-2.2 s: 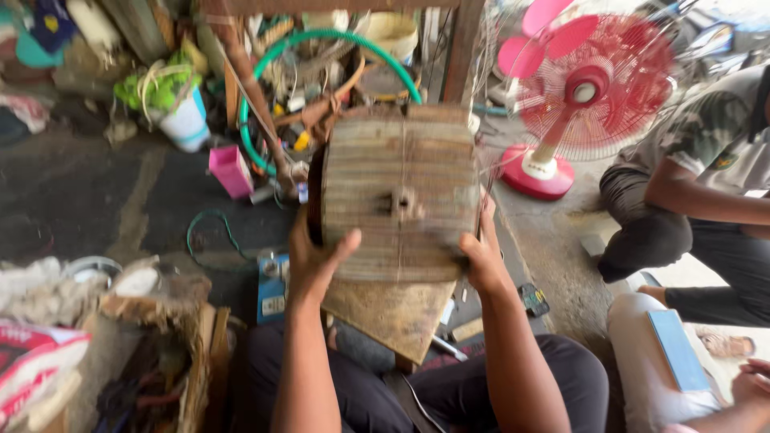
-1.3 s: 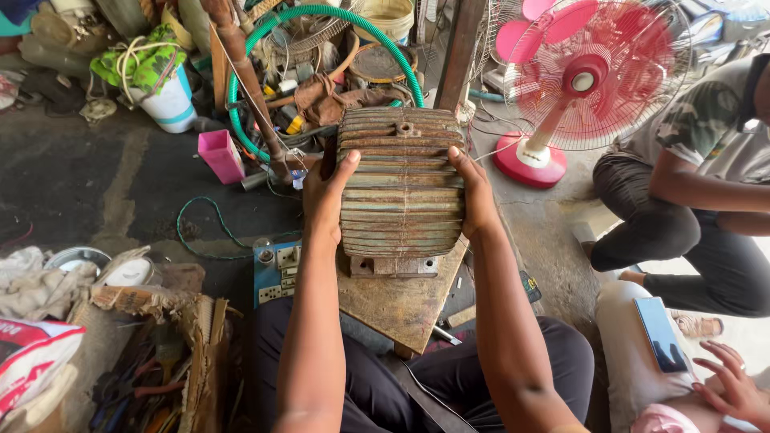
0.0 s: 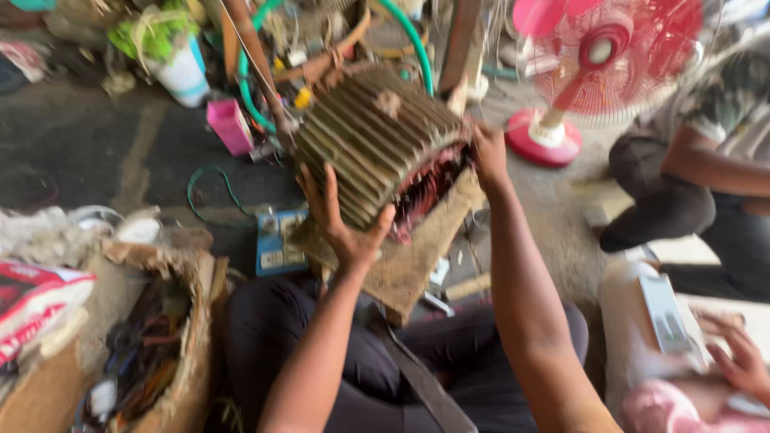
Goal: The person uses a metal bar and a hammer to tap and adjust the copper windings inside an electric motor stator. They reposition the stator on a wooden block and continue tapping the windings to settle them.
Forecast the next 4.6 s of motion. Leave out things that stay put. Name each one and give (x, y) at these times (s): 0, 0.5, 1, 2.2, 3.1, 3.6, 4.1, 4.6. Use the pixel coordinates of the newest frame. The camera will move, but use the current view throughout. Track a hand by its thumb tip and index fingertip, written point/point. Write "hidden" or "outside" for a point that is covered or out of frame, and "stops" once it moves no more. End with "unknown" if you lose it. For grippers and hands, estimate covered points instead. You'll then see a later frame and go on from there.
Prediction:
long flat dark metal bar: (421, 379) (421, 379) (421, 379) (421, 379) (406, 370) (431, 294) (389, 253) (382, 251)
short shiny steel rod: (439, 304) (439, 304) (439, 304) hidden (503, 401) (468, 332) (431, 362) (416, 357)
left hand: (392, 206)/(323, 163) (334, 191)/(315, 136) (362, 211)/(315, 142) (314, 206)/(307, 203) (295, 241)/(277, 241) (401, 327)/(395, 304) (379, 259)/(404, 256) (373, 251)/(399, 246)
right hand: (468, 119)/(457, 121) (478, 169)/(474, 177) (465, 263)/(469, 254) (484, 257)/(481, 251) (469, 418)/(444, 391) (437, 334)/(445, 322) (439, 302)/(434, 315) (416, 366)/(401, 366)

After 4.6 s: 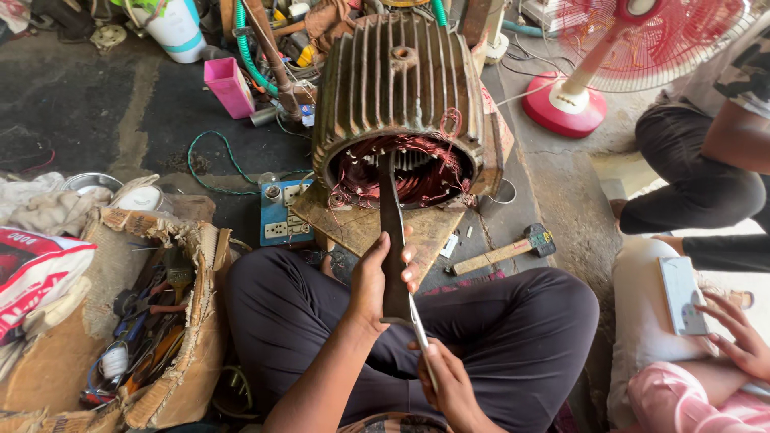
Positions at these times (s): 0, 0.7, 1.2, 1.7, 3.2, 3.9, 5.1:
long flat dark metal bar: (393, 238) (403, 236) (396, 234) (395, 232) (397, 264) (399, 241) (402, 227)
short shiny steel rod: (422, 340) (503, 240) (419, 209) (421, 202) (468, 207) (488, 210) (512, 206)
left hand: (381, 233)/(409, 228) (393, 235)/(418, 233) (386, 228)/(413, 227) (387, 228)/(411, 230) (386, 275)/(412, 277) (387, 237)/(408, 240) (391, 216)/(405, 224)
right hand: (423, 350)/(406, 349) (504, 255)/(515, 247) (428, 229)/(428, 203) (437, 230)/(432, 201) (444, 233)/(444, 220) (473, 225)/(483, 213) (499, 227)/(511, 212)

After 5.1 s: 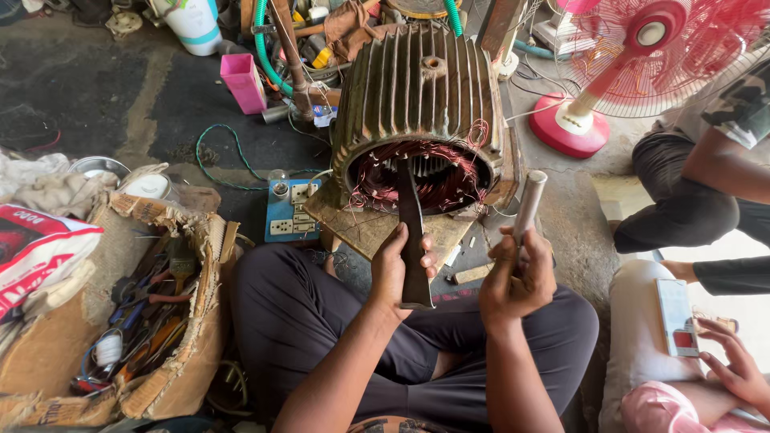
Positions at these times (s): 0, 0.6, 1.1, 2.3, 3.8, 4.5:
long flat dark metal bar: (411, 233) (420, 247) (412, 242) (409, 271) (411, 243) (410, 261)
short shiny steel rod: (525, 219) (466, 218) (437, 209) (446, 212) (448, 196) (429, 203)
left hand: (402, 222)/(415, 231) (411, 247)/(427, 257) (405, 240)/(422, 245) (398, 279)/(420, 278) (399, 238)/(418, 248) (398, 274)/(420, 282)
right hand: (508, 239)/(520, 225) (465, 236)/(474, 226) (443, 231)/(445, 205) (443, 221)/(449, 205) (442, 212)/(443, 204) (431, 232)/(435, 225)

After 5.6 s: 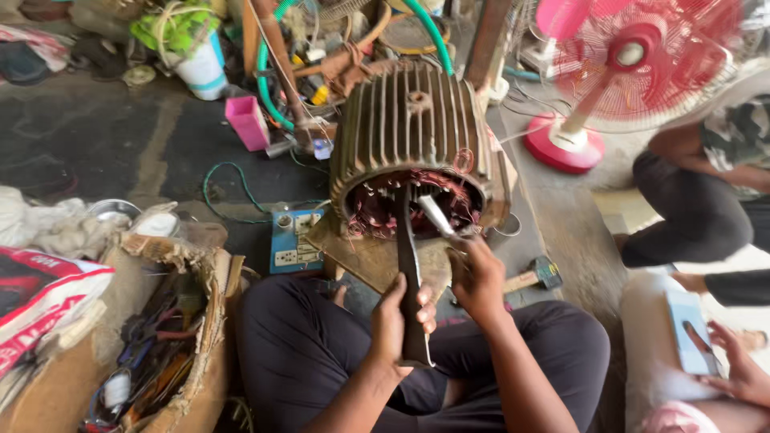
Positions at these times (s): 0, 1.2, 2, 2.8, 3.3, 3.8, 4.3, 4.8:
long flat dark metal bar: (409, 274) (416, 253) (415, 267) (414, 281) (412, 271) (415, 254) (429, 270) (415, 256)
short shiny steel rod: (444, 229) (463, 220) (481, 221) (511, 230) (440, 217) (448, 201) (464, 217) (490, 227)
left hand: (397, 259)/(413, 270) (406, 253)/(422, 260) (405, 280)/(422, 290) (402, 291)/(421, 293) (404, 270)/(420, 291) (407, 261)/(423, 285) (423, 272)/(441, 281) (405, 256)/(420, 265)
right hand: (449, 240)/(450, 230) (464, 247)/(472, 227) (485, 247)/(496, 228) (503, 252)/(527, 239) (458, 240)/(454, 224) (460, 234)/(453, 220) (476, 239)/(476, 228) (490, 242)/(498, 237)

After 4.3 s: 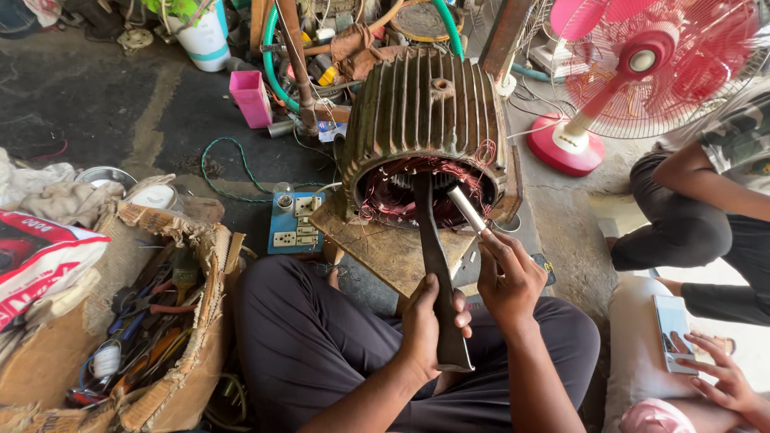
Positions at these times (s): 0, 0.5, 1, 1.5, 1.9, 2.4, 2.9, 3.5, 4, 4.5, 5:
long flat dark metal bar: (437, 271) (423, 256) (424, 257) (425, 269) (426, 279) (431, 258) (426, 276) (426, 286) (421, 270) (430, 253) (427, 270)
short shiny steel rod: (475, 220) (503, 231) (465, 212) (454, 214) (440, 201) (459, 206) (436, 207) (445, 210) (460, 209) (458, 212) (446, 221)
left hand: (430, 273)/(448, 283) (412, 255)/(427, 265) (412, 251)/(425, 261) (413, 257)/(428, 282) (421, 286)/(435, 316) (421, 255)/(435, 273) (418, 281)/(434, 291) (417, 291)/(434, 311) (413, 280)/(430, 296) (418, 252)/(433, 264) (419, 262)/(435, 282)
right hand: (486, 243)/(487, 232) (501, 247)/(510, 242) (476, 238)/(473, 227) (452, 233)/(450, 215) (449, 234)/(447, 217) (463, 226)/(463, 210) (444, 231)/(443, 212) (451, 233)/(451, 214) (465, 244)/(464, 229) (466, 243)/(466, 228) (465, 243)/(462, 218)

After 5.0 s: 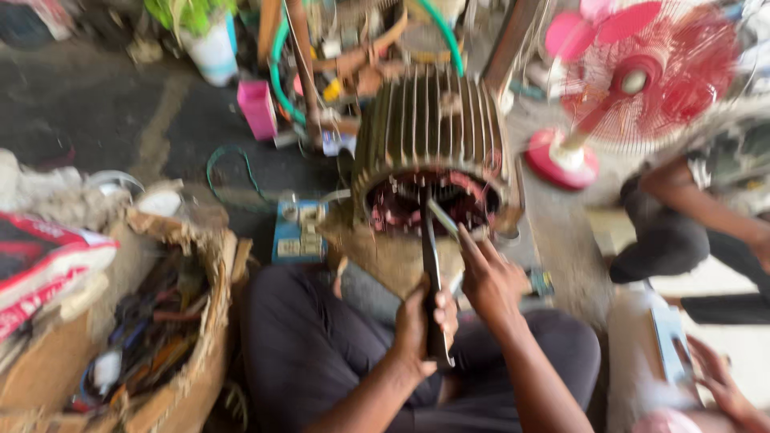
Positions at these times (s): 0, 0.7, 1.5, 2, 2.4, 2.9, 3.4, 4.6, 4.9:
short shiny steel rod: (450, 227) (476, 226) (507, 270) (480, 257) (476, 252) (437, 242) (487, 244) (439, 219) (441, 229)
left hand: (424, 266)/(439, 285) (422, 252)/(434, 261) (425, 273)/(435, 284) (429, 266)/(438, 276) (425, 257)/(432, 266) (424, 261)/(430, 270) (425, 263)/(431, 274) (425, 255)/(433, 258) (426, 252)/(440, 253)
right hand: (467, 249)/(465, 225) (472, 255)/(478, 228) (495, 296)/(519, 282) (468, 283)/(483, 264) (465, 272)/(484, 256) (453, 263)/(461, 243) (479, 268)/(496, 250) (440, 249)/(451, 221) (443, 250)/(451, 222)

